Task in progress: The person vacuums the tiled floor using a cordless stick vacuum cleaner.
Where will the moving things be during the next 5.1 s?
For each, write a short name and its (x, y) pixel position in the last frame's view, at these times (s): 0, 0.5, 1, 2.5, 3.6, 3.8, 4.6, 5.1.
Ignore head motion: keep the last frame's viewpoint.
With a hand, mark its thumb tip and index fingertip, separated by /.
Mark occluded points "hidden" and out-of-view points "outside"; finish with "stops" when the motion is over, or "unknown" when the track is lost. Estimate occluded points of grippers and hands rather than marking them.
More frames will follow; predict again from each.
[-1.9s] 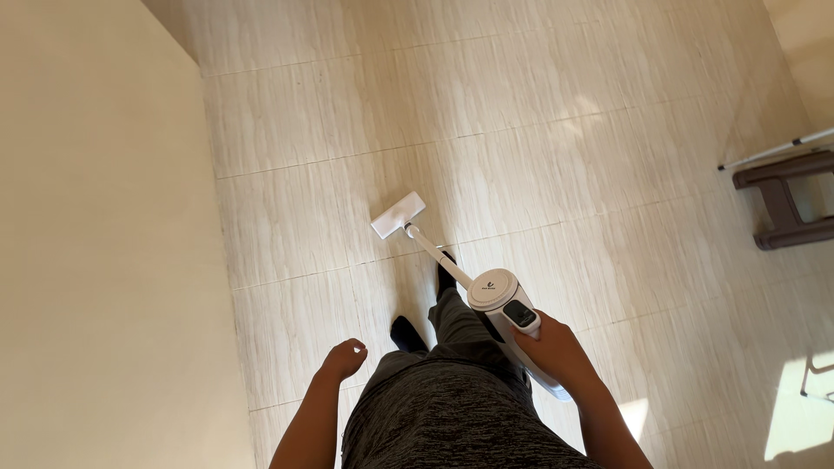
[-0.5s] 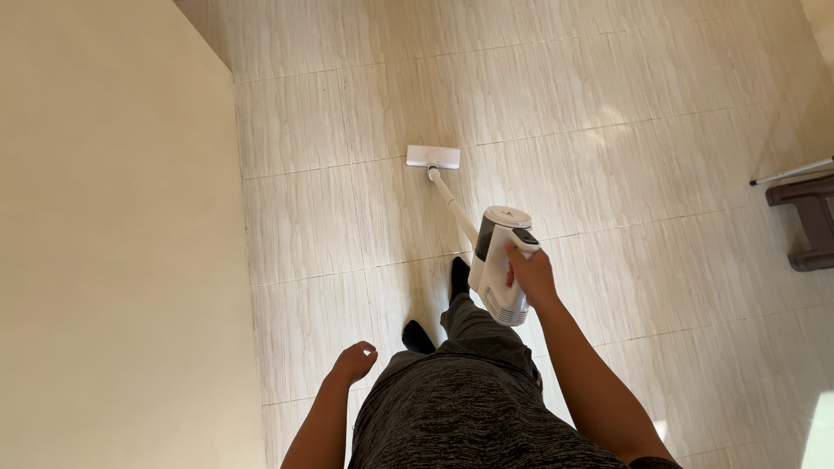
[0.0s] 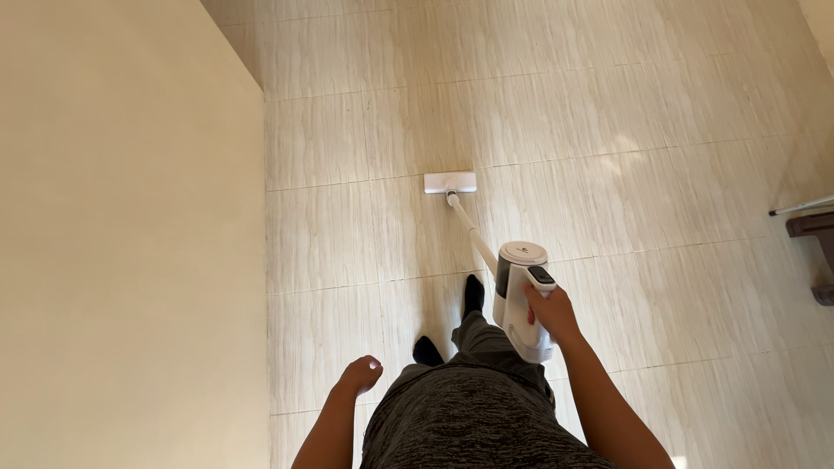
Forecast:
white cordless stick vacuum: (516, 263) (516, 277) (507, 307) (508, 298) (473, 185) (464, 172) (435, 129) (409, 113)
left hand: (383, 366)/(379, 363) (378, 370)/(374, 368) (392, 381)/(387, 378) (385, 361)/(381, 358) (418, 272)/(414, 273) (424, 258)/(420, 258) (445, 252)/(442, 257) (454, 254)/(450, 259)
right hand: (525, 287)/(529, 298) (523, 304)/(529, 322) (512, 342)/(514, 354) (518, 335)/(528, 340) (515, 207)/(506, 200) (511, 185)/(504, 181) (471, 137)/(463, 129) (441, 122)/(441, 118)

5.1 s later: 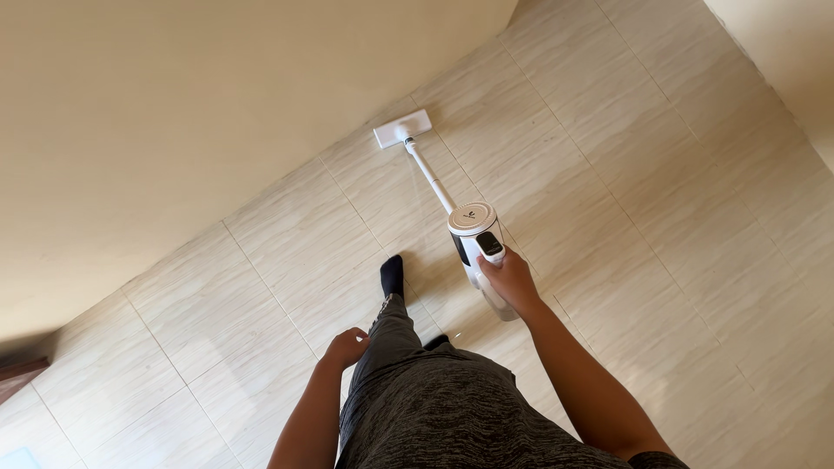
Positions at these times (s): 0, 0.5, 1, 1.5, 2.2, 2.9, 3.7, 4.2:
white cordless stick vacuum: (470, 220) (465, 214) (473, 240) (466, 280) (447, 321) (490, 303) (466, 277) (448, 246)
left hand: (370, 339)/(366, 337) (370, 341)/(367, 339) (372, 327)/(368, 324) (358, 319)/(356, 317) (339, 311)/(339, 310) (370, 334)/(368, 332) (356, 346)/(352, 343) (350, 344)/(345, 341)
right hand: (479, 259)/(486, 254) (478, 254)/(485, 246) (482, 282)/(488, 270) (469, 327)/(478, 308) (455, 384)/(459, 360) (520, 355)/(514, 335) (494, 320)/(490, 302) (469, 287)/(470, 274)

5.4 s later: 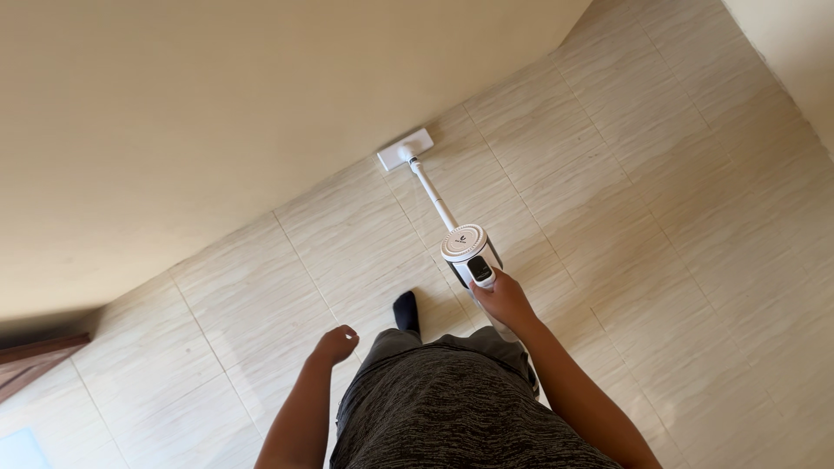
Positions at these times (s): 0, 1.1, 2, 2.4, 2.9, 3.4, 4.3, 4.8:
white cordless stick vacuum: (463, 244) (470, 299) (454, 301) (444, 271) (440, 238) (439, 226) (434, 234) (485, 252)
left hand: (359, 336)/(355, 334) (379, 363)/(375, 360) (375, 366)/(372, 363) (377, 368)/(374, 366) (378, 368)/(374, 366) (371, 362)/(367, 361) (354, 329)/(349, 327) (411, 320)/(406, 319)
right hand: (471, 285)/(476, 279) (501, 345)/(500, 326) (483, 347)/(484, 331) (465, 311)/(468, 303) (451, 271)/(458, 274) (450, 260)/(457, 263) (445, 274)/(448, 264) (502, 297)/(503, 285)

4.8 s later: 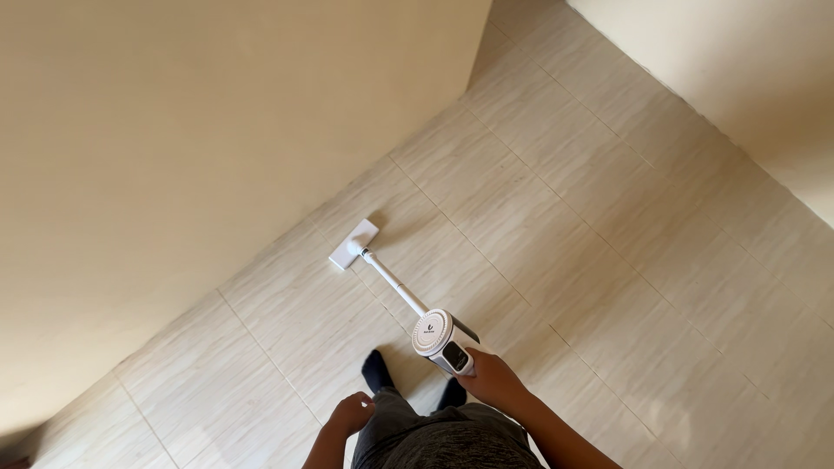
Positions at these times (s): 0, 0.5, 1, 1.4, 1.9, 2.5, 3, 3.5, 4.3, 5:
white cordless stick vacuum: (433, 331) (462, 345) (435, 352) (404, 352) (384, 310) (358, 307) (321, 320) (336, 338) (363, 340) (378, 327)
left hand: (376, 404)/(372, 402) (396, 406)/(392, 406) (354, 401)/(352, 399) (340, 393)/(340, 390) (373, 368)/(377, 358) (365, 374)/(363, 337) (314, 364)/(306, 361) (320, 387)/(310, 380) (348, 391)/(340, 377) (365, 372)/(358, 363)
right hand: (455, 377)/(455, 361) (487, 393)/(488, 379) (441, 400)/(450, 385) (401, 399)/(416, 384) (378, 346)/(390, 342) (349, 342)/(354, 343) (400, 406)/(409, 397) (437, 431)/(451, 428) (457, 438)/(463, 436) (433, 453)/(438, 453)

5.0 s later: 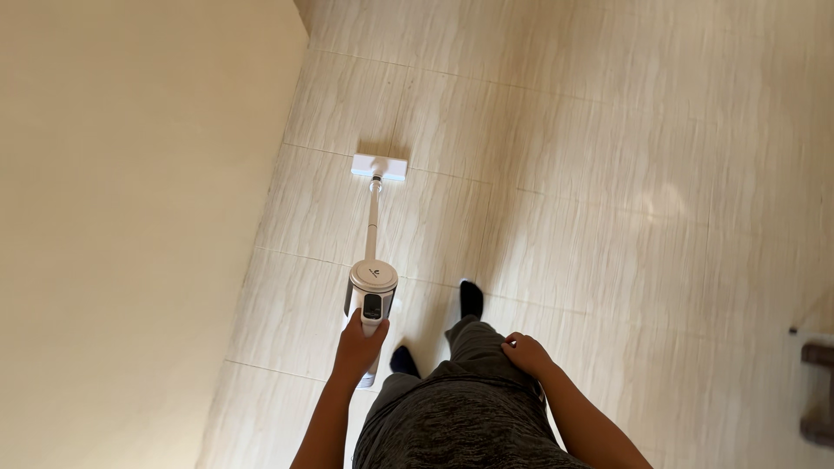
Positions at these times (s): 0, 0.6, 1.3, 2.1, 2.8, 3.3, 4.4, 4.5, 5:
white cordless stick vacuum: (373, 278) (345, 330) (317, 367) (398, 307) (381, 297) (341, 338) outside (294, 468) (357, 398)
left hand: (386, 322)/(377, 318) (353, 377)/(344, 375) (318, 417)/(302, 428) (404, 353)/(391, 351) (392, 338)/(382, 346) (349, 383)/(342, 389) outside outside (348, 456)/(337, 444)
right hand: (500, 344)/(505, 341) (498, 376)/(504, 373) (447, 396)/(455, 388) (539, 384)/(544, 380) (525, 414)/(528, 412) (473, 433)/(479, 425) outside outside outside/(456, 462)

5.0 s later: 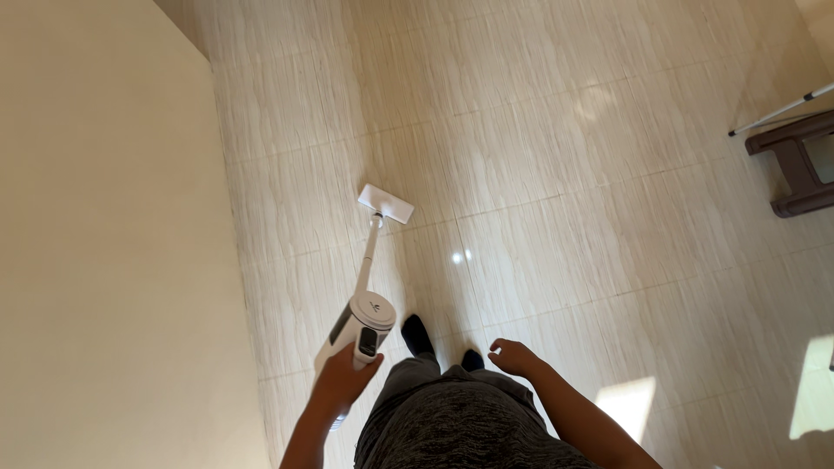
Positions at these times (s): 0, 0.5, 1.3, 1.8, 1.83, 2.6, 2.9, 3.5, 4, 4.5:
white cordless stick vacuum: (370, 311) (381, 226) (384, 231) (386, 323) (386, 326) (382, 356) (398, 345) (409, 314) (400, 296) (398, 304)
left hand: (383, 357)/(371, 357) (391, 266)/(386, 272) (401, 264)/(397, 276) (401, 365)/(403, 364) (401, 368)/(404, 365) (395, 404)/(402, 388) (416, 385)/(420, 380) (433, 350)/(427, 358) (423, 328)/(417, 334) (423, 335)/(405, 330)
right hand: (487, 356)/(492, 348) (495, 306)/(500, 304) (498, 351)/(503, 348) (510, 406)/(515, 398) (512, 407)/(517, 400) (528, 392)/(531, 381) (501, 410)/(504, 403) (537, 417)/(543, 411) (515, 444)/(518, 437) (490, 400)/(488, 390)

